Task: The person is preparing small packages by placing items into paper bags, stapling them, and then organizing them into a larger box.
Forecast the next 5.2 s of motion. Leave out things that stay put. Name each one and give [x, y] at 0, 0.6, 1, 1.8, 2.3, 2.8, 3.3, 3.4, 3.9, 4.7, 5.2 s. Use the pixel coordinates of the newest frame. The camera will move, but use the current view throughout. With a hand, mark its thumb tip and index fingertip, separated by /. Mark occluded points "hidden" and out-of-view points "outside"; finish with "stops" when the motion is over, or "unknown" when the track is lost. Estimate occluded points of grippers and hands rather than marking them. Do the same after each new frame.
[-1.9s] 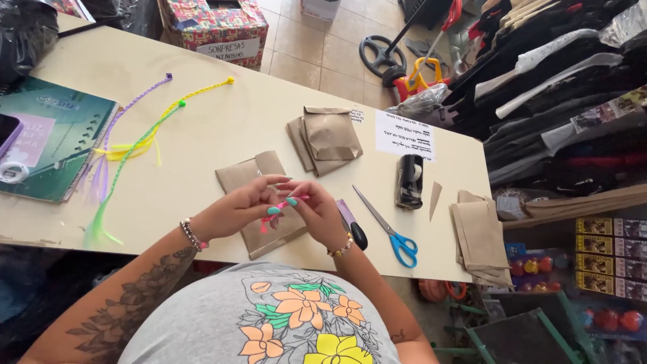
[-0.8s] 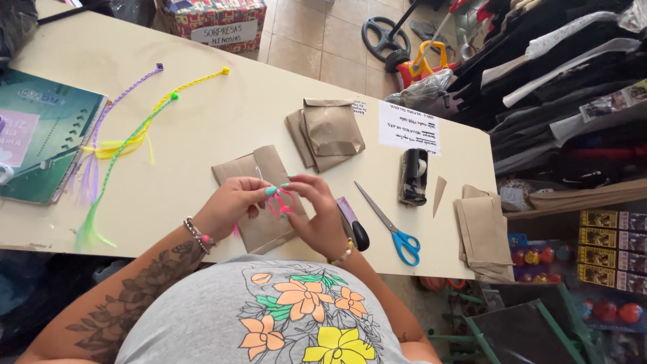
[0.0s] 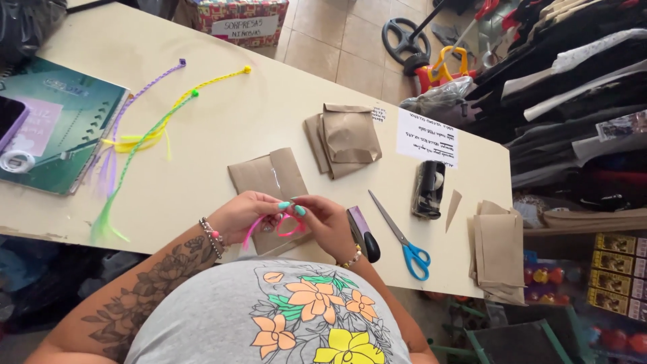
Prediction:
pink braided hair extension: [284, 221] [307, 190] [323, 160] [318, 189] [314, 197] [320, 211] [324, 216] [309, 202] [282, 264] [292, 207] hidden
brown paper bag: [271, 192] [281, 202] [284, 203] [306, 228] [306, 232] [322, 239] [316, 231] [318, 196] [288, 240] [303, 202] [297, 211]
left hand: [285, 208]/[290, 210] [259, 191]/[242, 163] [255, 184]/[252, 165] [299, 199]/[295, 198] [295, 212]/[295, 215] [304, 237]/[298, 234] [297, 232]/[296, 234] [300, 235]/[302, 234] [279, 211]/[299, 152] [268, 208]/[260, 194] [269, 219]/[272, 209]
right hand: [300, 209]/[294, 199] [322, 192]/[324, 184] [341, 160]/[342, 156] [320, 187]/[319, 185] [328, 192]/[330, 191] [343, 203]/[335, 216] [336, 220]/[336, 214] [329, 196]/[326, 195] [301, 214]/[304, 227] [345, 204]/[347, 203] [329, 224]/[339, 207]

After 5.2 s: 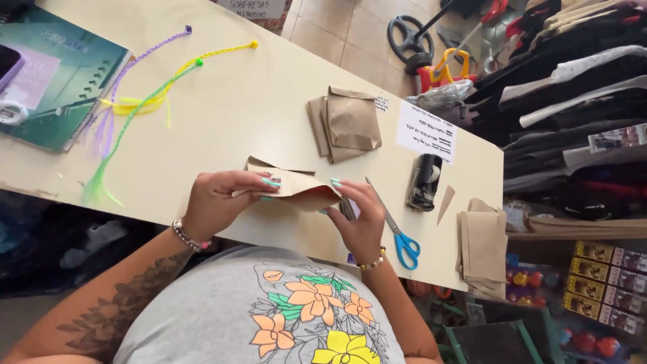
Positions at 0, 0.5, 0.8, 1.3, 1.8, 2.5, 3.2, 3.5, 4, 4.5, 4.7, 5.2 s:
brown paper bag: [295, 187] [274, 176] [277, 173] [274, 175] [266, 191] [274, 202] [321, 206] [320, 195] [364, 117] [368, 112] [363, 115] [353, 143]
brown paper bag: [484, 246] [484, 246] [484, 246] [484, 246] [484, 246] [484, 246] [484, 246] [484, 246] [484, 246] [486, 235] [482, 238] [315, 189]
purple and black stapler: [348, 208] [348, 208] [348, 208] [348, 208] [348, 208] [349, 209] [359, 195] [363, 183] [359, 204] [361, 212] stops
left hand: [266, 193]/[270, 182] [235, 199]/[248, 204] [253, 202]/[254, 194] [254, 220]/[250, 213] [245, 221]/[245, 209] [264, 227]/[261, 227] [316, 206]/[307, 207] [317, 195]/[310, 195] [368, 112]/[375, 109] [362, 154]/[373, 151] [351, 174]/[361, 156] [282, 178]/[282, 135]
right hand: [325, 203]/[337, 186] [294, 216]/[288, 216] [289, 210]/[285, 208] [280, 231]/[275, 220] [278, 232]/[278, 224] [346, 216]/[357, 207] [356, 181]/[370, 163] [362, 159]/[369, 156] [346, 211]/[358, 203] [460, 247]/[489, 240] [463, 249]/[472, 241] [353, 211]/[345, 215]

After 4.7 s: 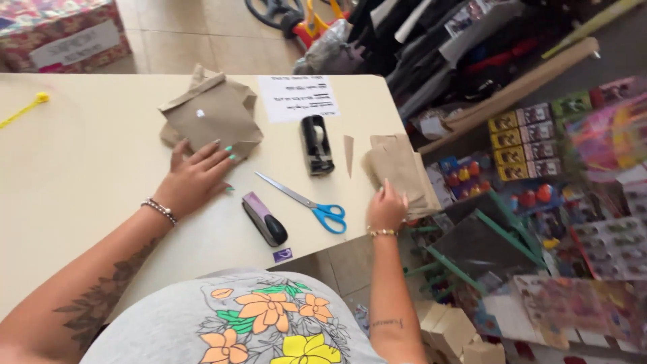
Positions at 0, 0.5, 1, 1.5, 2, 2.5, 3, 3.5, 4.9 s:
green braided hair extension: outside outside outside outside outside [31, 220] [113, 268] [120, 291] [164, 284]
brown paper bag: [212, 119] [223, 152] stops
brown paper bag: [395, 172] [186, 225] [107, 261] [108, 251] stops
left hand: [232, 184]/[231, 161] [116, 246]/[97, 199] [83, 320]/[59, 294] outside outside [37, 243]/[54, 232] [122, 260]/[141, 271] [128, 286]/[142, 295] [148, 288]/[158, 277]
right hand: [382, 191]/[387, 180] [230, 230]/[222, 239] [104, 191]/[69, 191] [11, 174]/outside [17, 194]/[8, 192] [154, 168]/[156, 170] [140, 245]/[137, 244] [141, 266]/[133, 266] [174, 280]/[172, 270]

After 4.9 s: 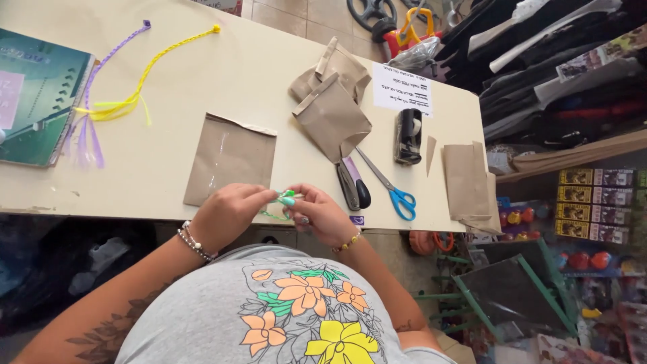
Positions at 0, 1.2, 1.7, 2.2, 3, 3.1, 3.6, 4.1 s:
green braided hair extension: [283, 200] [267, 196] [284, 198] [285, 223] [266, 200] [261, 194] [235, 172] hidden
brown paper bag: [233, 162] [233, 163] [237, 154] [255, 142] [242, 155] [244, 153] [246, 148] [249, 128]
left hand: [266, 201]/[276, 195] [192, 212]/[200, 174] [200, 185]/[209, 178] [213, 173]/[223, 167] [215, 177]/[221, 161] [218, 178]/[221, 159] [229, 175]/[232, 154] [215, 153]/[225, 138]
right hand: [286, 201]/[285, 194] [295, 196]/[299, 194] [319, 210]/[324, 210] [325, 238]/[327, 241] [305, 204]/[312, 211] [289, 206]/[292, 212] [257, 180]/[249, 173] [254, 165]/[248, 151]

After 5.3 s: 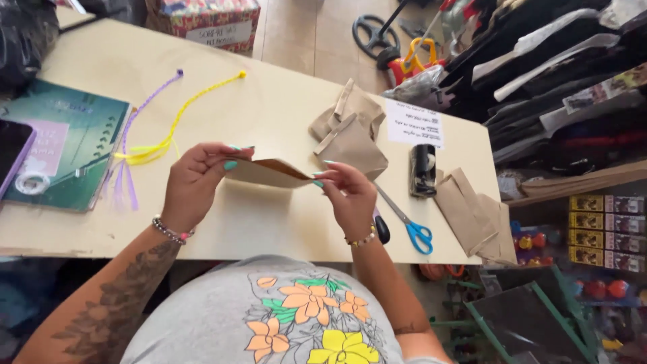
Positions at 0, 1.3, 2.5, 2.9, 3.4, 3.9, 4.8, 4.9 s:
brown paper bag: [269, 172] [257, 199] [264, 216] [332, 208] [336, 222] [374, 143] [377, 125] [377, 125]
brown paper bag: [465, 211] [465, 211] [465, 211] [465, 211] [465, 211] [465, 211] [448, 175] [416, 189]
purple and black stapler: [380, 226] [380, 226] [366, 207] [390, 197] [376, 187] [368, 218] [374, 224] [374, 224]
left hand: [233, 162]/[237, 148] [234, 234]/[237, 226] [257, 244]/[259, 241] [318, 208]/[317, 210] [343, 202]/[342, 201] [379, 155]/[386, 151] [370, 187]/[377, 157] [369, 194]/[362, 140]
right hand: [320, 181]/[329, 163] [277, 234]/[270, 226] [362, 221]/[376, 212] [374, 196]/[410, 175] [376, 178]/[369, 187] [358, 227]/[365, 217] [454, 211]/[456, 196] [429, 203]/[426, 192]

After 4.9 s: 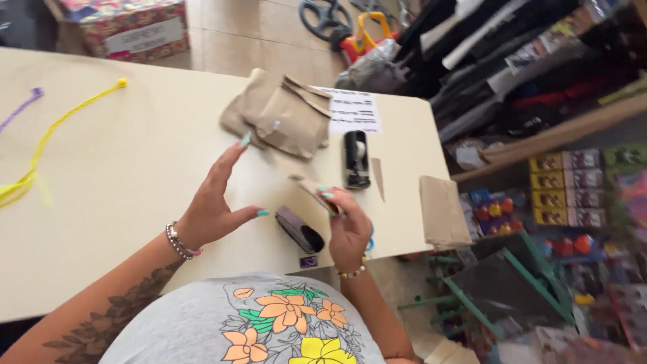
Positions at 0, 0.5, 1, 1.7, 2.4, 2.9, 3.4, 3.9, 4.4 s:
yellow braided hair extension: [47, 135] [47, 135] [47, 135] [74, 160] [186, 209] [199, 246] [148, 262] [163, 274] [200, 244]
brown paper bag: [315, 194] [143, 244] [62, 258] [101, 223] stops
left hand: [263, 208]/[242, 148] [134, 262]/[89, 196] [57, 307]/[44, 279] [67, 199]/[40, 160] [171, 205]/[194, 186] [185, 255]/[192, 276] [132, 263]/[138, 260] [150, 258]/[167, 255] [153, 264]/[161, 252]
right hand: [332, 208]/[326, 197] [169, 257]/[159, 200] [86, 149]/[56, 127] [107, 149]/[99, 145] [204, 233]/[198, 230] [213, 231]/[211, 224] [151, 262]/[145, 205] [159, 276]/[138, 263] [220, 229]/[214, 224]

